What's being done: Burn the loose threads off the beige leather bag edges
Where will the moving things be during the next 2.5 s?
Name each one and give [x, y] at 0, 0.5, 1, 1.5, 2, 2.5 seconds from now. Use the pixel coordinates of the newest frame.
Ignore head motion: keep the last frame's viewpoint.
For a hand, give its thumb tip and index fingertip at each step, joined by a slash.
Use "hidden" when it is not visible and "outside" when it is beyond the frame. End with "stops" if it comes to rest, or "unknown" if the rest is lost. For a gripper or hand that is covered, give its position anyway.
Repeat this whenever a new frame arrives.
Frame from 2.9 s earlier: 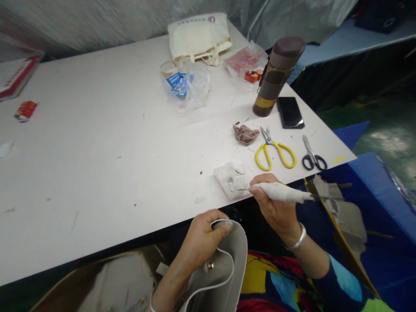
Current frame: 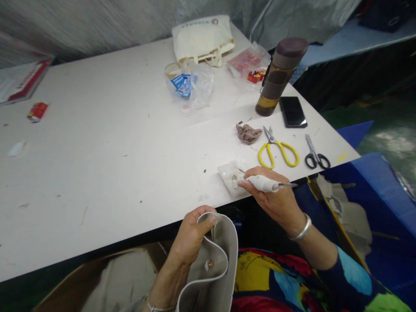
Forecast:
white-wrapped thread burner tool: [262, 183] [261, 200] [256, 199] [254, 201] [264, 230] [267, 253]
beige leather bag: [213, 267] [216, 267] [216, 268] [217, 269] [217, 273] [220, 290]
left hand: [220, 216]/[215, 219] [225, 220]/[220, 221] [224, 220]/[219, 220] [223, 221]/[220, 221] [220, 221]/[220, 224] [222, 231]/[221, 235]
right hand: [240, 184]/[246, 185] [239, 201]/[239, 209] [234, 202]/[234, 209] [235, 202]/[234, 208] [232, 230]/[231, 228] [242, 236]/[236, 222]

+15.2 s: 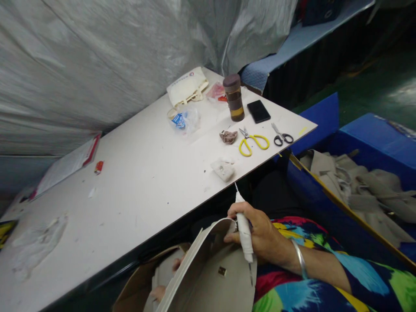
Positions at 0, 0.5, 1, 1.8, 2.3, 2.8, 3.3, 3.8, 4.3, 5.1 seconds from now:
white-wrapped thread burner tool: [244, 229] [252, 237] [248, 246] [249, 222] [267, 183] [249, 162] [243, 163] [238, 163] [247, 175] [246, 189]
beige leather bag: [211, 273] [219, 274] [219, 285] [227, 251] [232, 237] [233, 235] [232, 236] [231, 239] [232, 240] [234, 242]
right hand: [225, 239]/[230, 220] [223, 242]/[231, 228] [220, 263]/[223, 243] [231, 221]/[233, 214] [251, 179]/[245, 177] [234, 164]/[235, 165] [230, 166]/[232, 166] [225, 168]/[228, 168] [233, 178]/[235, 185] [232, 197]/[237, 202]

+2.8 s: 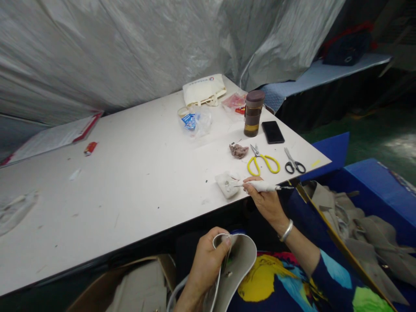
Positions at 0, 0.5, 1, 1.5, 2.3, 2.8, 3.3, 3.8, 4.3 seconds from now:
white-wrapped thread burner tool: [261, 185] [253, 184] [248, 183] [260, 201] [255, 217] [254, 217] [260, 184] [242, 183] [238, 181]
beige leather bag: [230, 269] [229, 269] [227, 273] [228, 275] [230, 278] [232, 271] [219, 264] [216, 264] [216, 271]
left hand: [232, 239]/[230, 243] [232, 242]/[229, 243] [230, 243]/[228, 243] [233, 243]/[230, 243] [237, 245]/[235, 248] [236, 244]/[235, 248] [215, 230]/[214, 235] stops
right hand: [245, 184]/[244, 184] [239, 184]/[241, 185] [233, 185]/[236, 186] [243, 201]/[242, 208] [238, 223]/[241, 229] [237, 224]/[241, 232] [245, 183]/[244, 186] [230, 184]/[235, 187] [227, 184]/[234, 186]

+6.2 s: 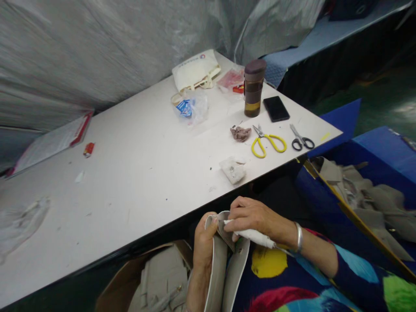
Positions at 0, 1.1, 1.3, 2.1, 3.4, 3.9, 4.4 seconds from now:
white-wrapped thread burner tool: [252, 235] [247, 221] [246, 223] [246, 230] [247, 232] [243, 231] [241, 234]
beige leather bag: [227, 263] [230, 266] [231, 268] [235, 261] [214, 292] [196, 271] [193, 241]
right hand: [231, 236]/[225, 236] [224, 222]/[228, 217] [225, 226]/[229, 218] [233, 223]/[228, 224] [230, 223]/[231, 223] [229, 221]/[229, 223] [230, 221]/[227, 226]

